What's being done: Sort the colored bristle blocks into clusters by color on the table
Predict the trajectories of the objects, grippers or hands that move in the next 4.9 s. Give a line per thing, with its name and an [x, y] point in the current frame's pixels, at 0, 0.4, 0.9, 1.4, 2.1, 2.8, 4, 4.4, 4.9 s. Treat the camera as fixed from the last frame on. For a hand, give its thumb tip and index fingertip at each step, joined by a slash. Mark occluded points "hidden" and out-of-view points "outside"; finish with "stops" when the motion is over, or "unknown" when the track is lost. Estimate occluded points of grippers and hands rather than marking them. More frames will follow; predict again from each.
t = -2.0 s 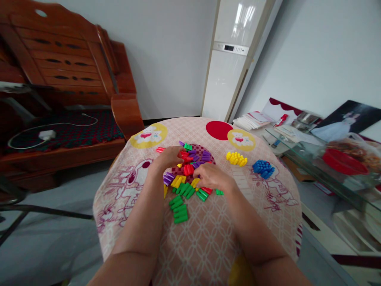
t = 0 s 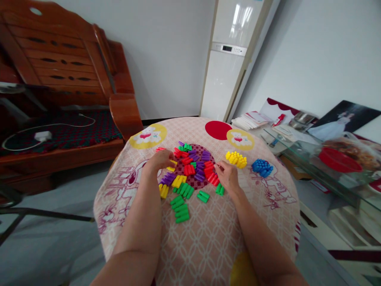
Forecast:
yellow bristle block: [171, 167] [206, 161] [221, 164] [236, 163] hidden hidden hidden hidden hidden
yellow bristle block: [164, 191] [164, 191] [164, 191] [164, 191] [164, 191] [165, 203] [229, 160] [228, 158] hidden
yellow bristle block: [177, 182] [177, 182] [177, 182] [177, 182] [183, 177] stops
left hand: [173, 165]/[174, 162] [199, 161]/[207, 156] [212, 162]/[221, 153] [176, 156]/[179, 154] [167, 153]/[166, 151] [168, 149]/[167, 147] stops
right hand: [215, 166]/[214, 169] [215, 164]/[213, 162] [225, 165]/[225, 165] [236, 165]/[236, 166] [182, 185]/[179, 182] [164, 202]/[162, 200] [229, 162]/[226, 161] [225, 158]/[221, 157] [188, 181]/[184, 177]

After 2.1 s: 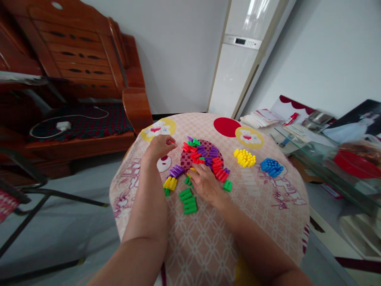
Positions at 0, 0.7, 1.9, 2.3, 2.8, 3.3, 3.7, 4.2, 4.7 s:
yellow bristle block: [170, 184] [174, 194] [237, 157] [237, 155] hidden hidden hidden hidden hidden
yellow bristle block: [192, 171] [196, 170] [196, 170] [196, 170] [194, 171] [245, 163] [252, 163] [251, 164] hidden
right hand: [191, 179]/[187, 175] [173, 194]/[171, 192] [237, 159]/[234, 158] [233, 155]/[230, 154] [196, 175]/[192, 171] [249, 158]/[246, 154] [258, 165]/[253, 163] [258, 165]/[254, 163] [197, 172]/[196, 173]

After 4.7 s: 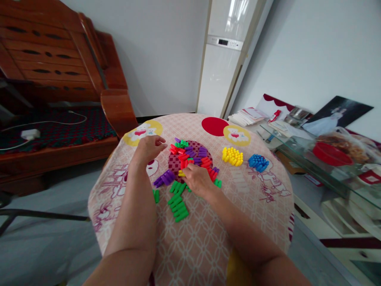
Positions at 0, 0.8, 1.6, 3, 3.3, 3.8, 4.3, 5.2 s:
yellow bristle block: [182, 173] [229, 160] hidden hidden hidden hidden hidden hidden
red bristle block: hidden hidden [157, 148] [172, 161] [167, 165] [167, 165] [167, 165] hidden
purple bristle block: hidden hidden hidden hidden [197, 181] [196, 174] [241, 173] [271, 178]
left hand: [166, 146]/[166, 144] [166, 146]/[166, 144] [150, 145]/[154, 140] [180, 152]/[182, 155] [174, 150]/[175, 150] [172, 151]/[174, 151] [172, 152]/[174, 151] [159, 154]/[163, 151]
right hand: [186, 174]/[185, 175] [230, 160]/[229, 161] [212, 160]/[209, 156] [203, 163]/[198, 165] [198, 172]/[196, 169] [191, 177]/[193, 173] [237, 165]/[236, 164] [269, 180]/[271, 177]

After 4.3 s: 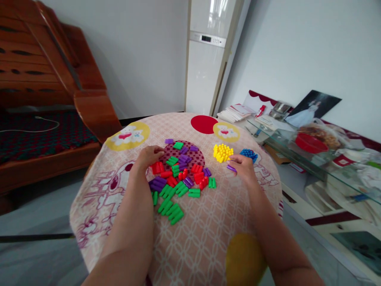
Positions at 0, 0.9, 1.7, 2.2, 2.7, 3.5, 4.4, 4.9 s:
purple bristle block: [232, 168] [260, 170] [256, 170] [257, 170] [258, 170] [258, 170] [258, 170] hidden
purple bristle block: hidden [184, 161] [186, 158] [187, 164] [201, 170] [216, 176] [258, 174] [258, 171]
left hand: [162, 153]/[164, 152] [147, 157]/[151, 153] [184, 163]/[185, 156] [187, 165]/[188, 158] [202, 169]/[203, 165] [218, 179]/[216, 175] [204, 171]/[205, 168] [197, 168]/[198, 164]
right hand: [228, 161]/[227, 160] [259, 172]/[260, 169] [261, 168]/[260, 167] [262, 168]/[260, 168] [265, 168]/[264, 167] [215, 184]/[214, 185] [257, 178]/[257, 178] [256, 176]/[258, 176]

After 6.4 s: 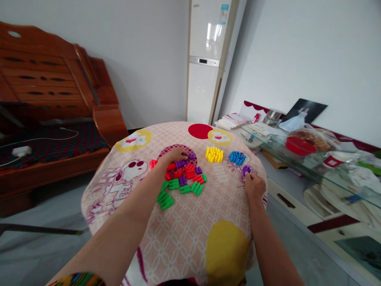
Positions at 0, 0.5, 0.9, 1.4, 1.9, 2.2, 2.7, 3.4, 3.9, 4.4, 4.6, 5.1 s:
purple bristle block: [190, 156] [182, 160] [209, 171] [217, 177] [243, 170] [243, 170] [243, 170] hidden hidden hidden hidden hidden
purple bristle block: hidden hidden hidden hidden hidden hidden [183, 165] [188, 166] [190, 164] [215, 177] [218, 179] [249, 175]
left hand: [186, 158]/[190, 158] [182, 166]/[180, 163] [209, 177]/[211, 170] [213, 182]/[216, 179] [210, 176]/[216, 169] [208, 175]/[215, 169] [203, 170]/[208, 166] [186, 170]/[188, 165] [189, 164]/[191, 164] [212, 179]/[211, 179] [214, 179]/[215, 179] [208, 171]/[212, 170]
right hand: [247, 173]/[247, 179] [248, 174]/[247, 180] [234, 174]/[233, 179] [213, 180]/[214, 183] [241, 174]/[243, 176] [242, 174]/[244, 176] [242, 174]/[244, 177] [238, 176]/[239, 181] [236, 176]/[237, 181] [215, 181]/[214, 179] [219, 180]/[218, 179] [252, 177]/[251, 174]

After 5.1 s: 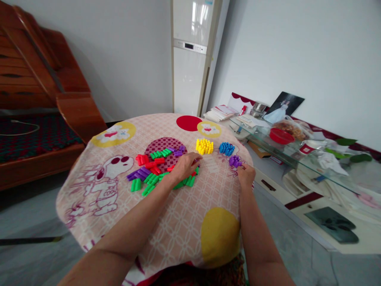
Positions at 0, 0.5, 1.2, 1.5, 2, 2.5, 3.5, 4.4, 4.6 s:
purple bristle block: [177, 153] [177, 153] [182, 157] [198, 163] [227, 164] [234, 165] hidden hidden hidden
purple bristle block: [143, 172] [143, 172] [143, 172] [143, 172] [143, 172] [143, 172] [151, 166] [195, 163] [198, 169]
purple bristle block: [132, 176] [132, 176] [132, 176] [132, 176] [132, 176] [132, 176] [146, 165] [189, 160] [196, 159]
left hand: [199, 163]/[203, 161] [175, 150]/[180, 147] [181, 159]/[185, 155] [195, 166]/[201, 163] [200, 170]/[206, 165] [198, 169]/[204, 165] [150, 171]/[148, 169] [188, 165]/[187, 162] [192, 161]/[192, 160]
right hand: [240, 166]/[239, 164] [240, 166]/[240, 164] [238, 165]/[236, 162] [211, 169]/[208, 165] [227, 167]/[226, 167] [235, 167]/[236, 166] [238, 167]/[237, 167] [232, 168]/[230, 167] [229, 169]/[227, 167]

